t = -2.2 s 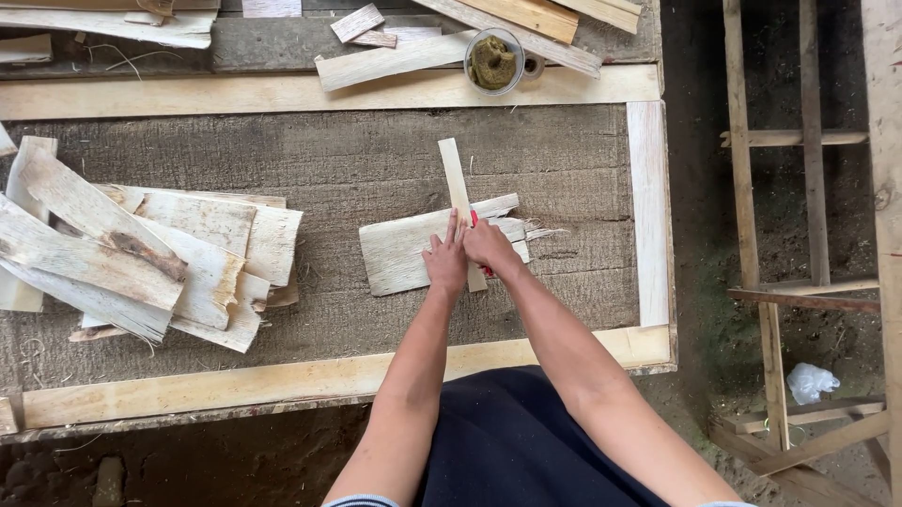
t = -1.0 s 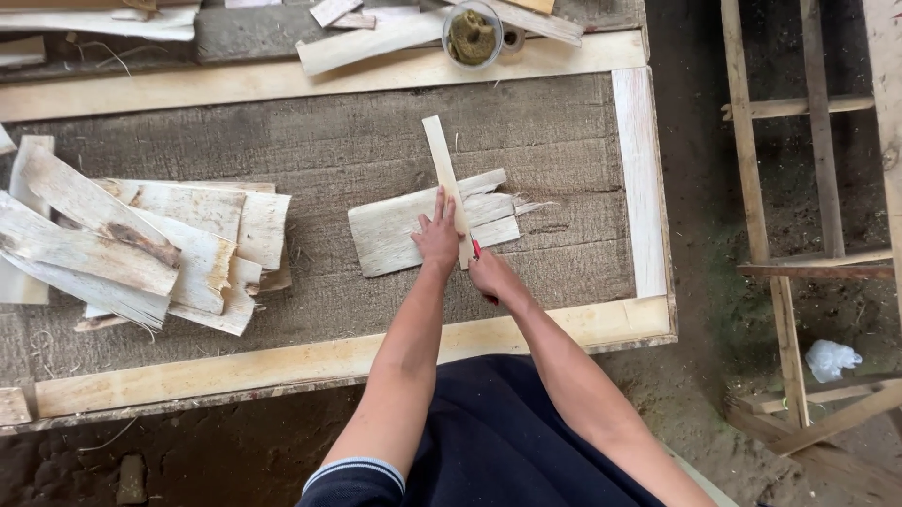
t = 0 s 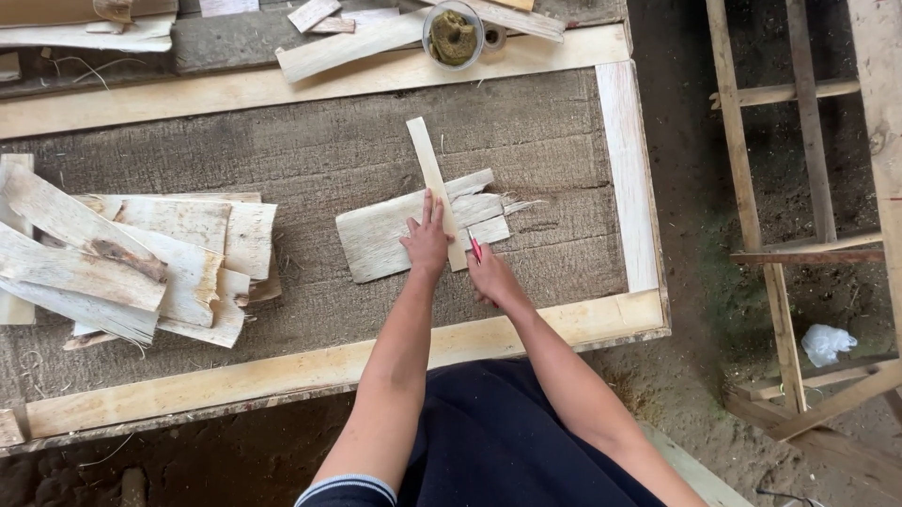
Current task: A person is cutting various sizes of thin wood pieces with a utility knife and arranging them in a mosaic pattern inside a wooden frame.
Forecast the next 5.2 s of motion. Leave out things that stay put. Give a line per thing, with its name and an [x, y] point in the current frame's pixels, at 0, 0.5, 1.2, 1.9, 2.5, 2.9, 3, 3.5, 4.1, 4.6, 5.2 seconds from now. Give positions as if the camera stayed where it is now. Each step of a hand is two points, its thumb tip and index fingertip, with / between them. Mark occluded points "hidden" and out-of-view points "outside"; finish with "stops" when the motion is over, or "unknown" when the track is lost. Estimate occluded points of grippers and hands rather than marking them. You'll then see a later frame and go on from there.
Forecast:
red utility knife: [476, 251] [456, 204] [449, 198] [463, 247] [469, 265] [482, 280] [491, 277] [485, 275] [455, 294] [455, 318] [455, 318]
narrow wooden straightedge strip: [435, 192] [438, 194] [439, 194] [438, 194] [440, 193] [440, 196] [439, 192] [417, 144] [407, 145] stops
wide jagged wood veneer sheet: [416, 230] [412, 230] [411, 229] [417, 231] [418, 231] [422, 231] [422, 231] [422, 231] [427, 230] [421, 262] [406, 299]
left hand: [452, 242]/[439, 203] [450, 244]/[441, 205] [447, 243]/[441, 206] [453, 242]/[441, 204] [454, 241]/[441, 204] [459, 238]/[440, 205] [453, 242]/[441, 206] [398, 191]/[395, 157] [446, 203]/[440, 196] [450, 215]/[444, 217] [447, 222]/[433, 243]
right hand: [470, 258]/[476, 260] [450, 217]/[461, 218] [434, 208]/[453, 216] [457, 256]/[468, 258] [467, 277]/[475, 279] [475, 286]/[482, 293] [484, 282]/[489, 290] [476, 290]/[478, 279] [461, 305]/[457, 287] [469, 205]/[467, 198] [450, 220]/[464, 244]

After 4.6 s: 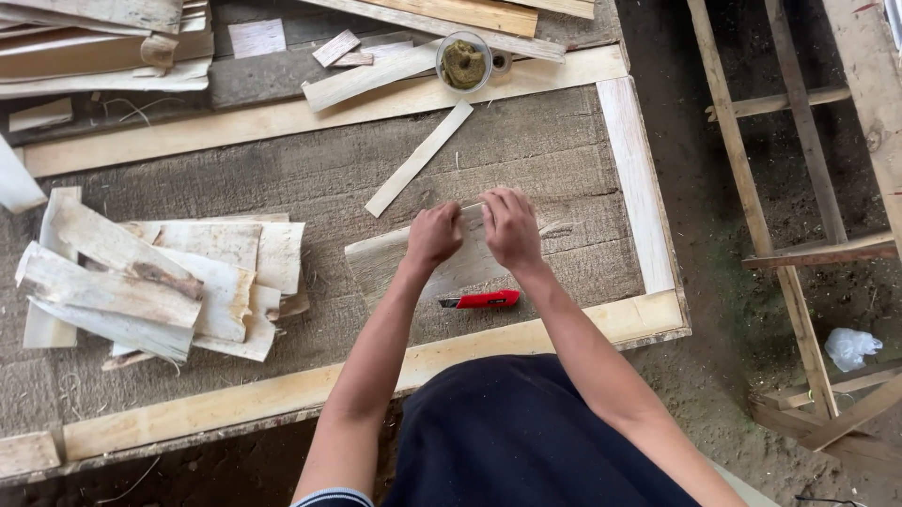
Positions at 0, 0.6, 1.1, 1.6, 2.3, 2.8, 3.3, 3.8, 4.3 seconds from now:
wide jagged wood veneer sheet: [440, 261] [427, 295] [429, 291] [432, 290] [400, 292] [410, 291] [412, 285] [417, 269] [420, 268]
left hand: [464, 220]/[458, 223] [462, 223]/[449, 246] [464, 222]/[451, 244] [465, 223]/[452, 246] [420, 210]/[423, 238] [428, 213]/[428, 235] [427, 208]/[429, 232] [407, 198]/[417, 226] [416, 205]/[423, 232]
right hand: [482, 207]/[480, 202] [465, 222]/[478, 246] [464, 222]/[480, 246] [466, 220]/[481, 246] [459, 250]/[472, 264] [467, 245]/[483, 268] [469, 238]/[481, 265] [428, 275]/[460, 224] [430, 275]/[461, 220]

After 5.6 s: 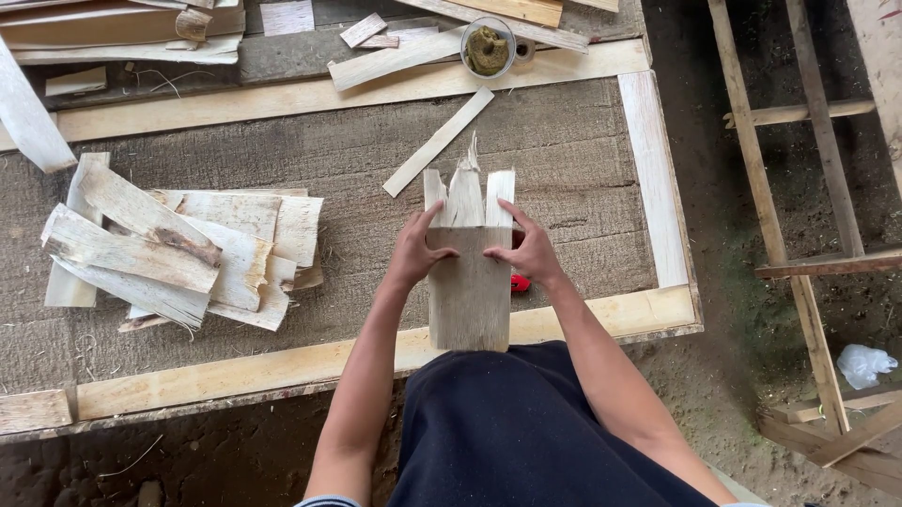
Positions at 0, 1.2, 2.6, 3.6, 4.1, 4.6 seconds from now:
red utility knife: [519, 283] [519, 283] [519, 283] [486, 276] [455, 220] [429, 197]
wide jagged wood veneer sheet: [469, 256] [468, 284] [468, 286] [412, 245] [415, 238] [417, 228]
left hand: [462, 258]/[442, 200] [460, 265]/[444, 216] [458, 265]/[422, 231] [444, 283]/[419, 225] [438, 278]/[413, 217] [437, 264]/[421, 209]
right hand: [482, 252]/[499, 196] [459, 286]/[461, 222] [474, 264]/[474, 235] [497, 293]/[497, 285] [477, 260]/[480, 254] [462, 247]/[473, 239]

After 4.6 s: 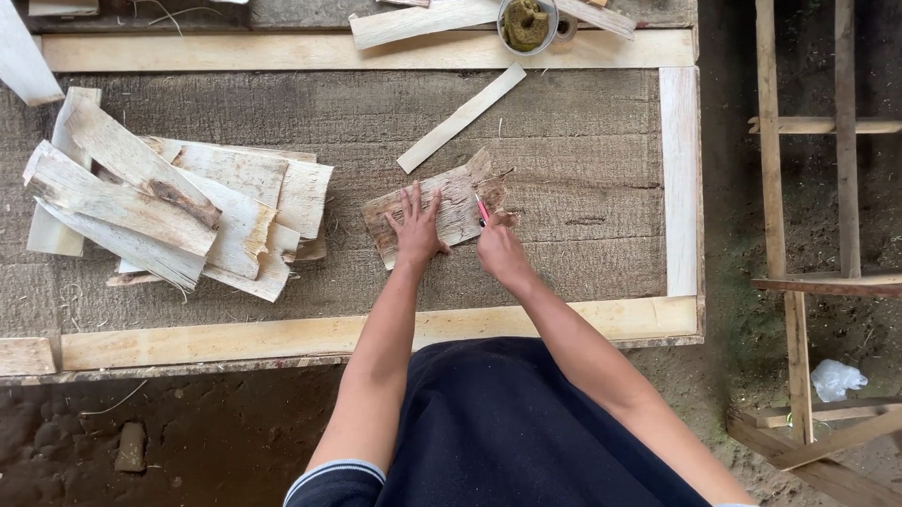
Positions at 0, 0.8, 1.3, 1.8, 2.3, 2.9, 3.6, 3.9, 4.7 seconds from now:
red utility knife: [483, 213] [483, 204] [483, 203] [484, 207] [490, 231] [495, 238] [473, 181] [474, 181] [476, 191]
right hand: [480, 239]/[491, 230] [481, 228]/[489, 227] [481, 227]/[489, 226] [483, 232]/[491, 229] [495, 256]/[498, 255] [489, 257]/[501, 264] [468, 202]/[483, 204] [470, 203]/[484, 206] [471, 216]/[483, 217]

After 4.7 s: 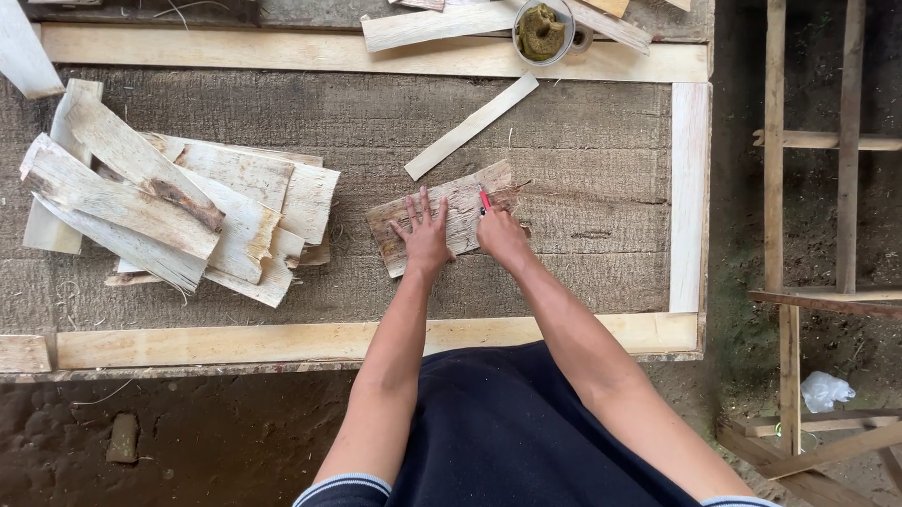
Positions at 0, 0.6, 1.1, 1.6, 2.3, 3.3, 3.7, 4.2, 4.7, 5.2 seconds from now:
red utility knife: [485, 203] [494, 239] [515, 274] [529, 287] [529, 287] [529, 287] [529, 287] [529, 287] [529, 287] [517, 245]
wide jagged wood veneer sheet: [443, 220] [445, 217] [447, 221] [461, 232] [454, 251] [448, 247] [451, 244] [454, 250] [422, 241] [409, 259]
small rectangular veneer offcut: hidden hidden hidden hidden [536, 209] [483, 190] stops
left hand: [453, 262]/[445, 200] [450, 260]/[444, 200] [451, 204]/[443, 193] [463, 202]/[462, 201] [473, 213]/[466, 219] [448, 200]/[437, 213] [446, 196]/[436, 212] [448, 196]/[440, 210] [422, 195]/[411, 214] [405, 218]/[395, 233]
right hand: [478, 226]/[490, 227] [491, 263]/[501, 266] [516, 272]/[523, 270] [555, 196]/[546, 189] [555, 201]/[554, 204] [523, 224]/[523, 240] [531, 230]/[524, 232] [528, 230]/[516, 231] [505, 247]/[518, 231] [505, 251]/[508, 237]

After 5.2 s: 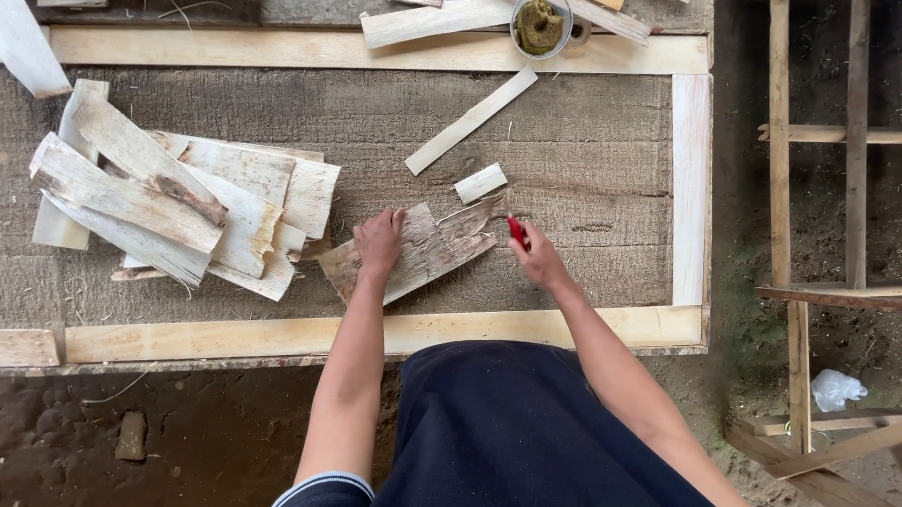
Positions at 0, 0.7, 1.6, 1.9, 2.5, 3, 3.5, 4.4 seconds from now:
red utility knife: [516, 231] [523, 175] [477, 189] [462, 191] [453, 189] [451, 189] [450, 192] [465, 223]
wide jagged wood veneer sheet: [410, 252] [415, 238] [423, 215] stops
small rectangular veneer offcut: [481, 183] [533, 161] stops
left hand: [406, 211]/[397, 227] [421, 213]/[408, 203] [452, 219]/[454, 204] [448, 229]/[449, 202] [458, 244]/[450, 202] stops
right hand: [506, 242]/[509, 229] [516, 195]/[516, 196] [475, 217]/[480, 229] [461, 219]/[470, 228] [454, 214]/[464, 224] [456, 212]/[464, 219] [451, 217]/[462, 225] [461, 242]/[470, 251]

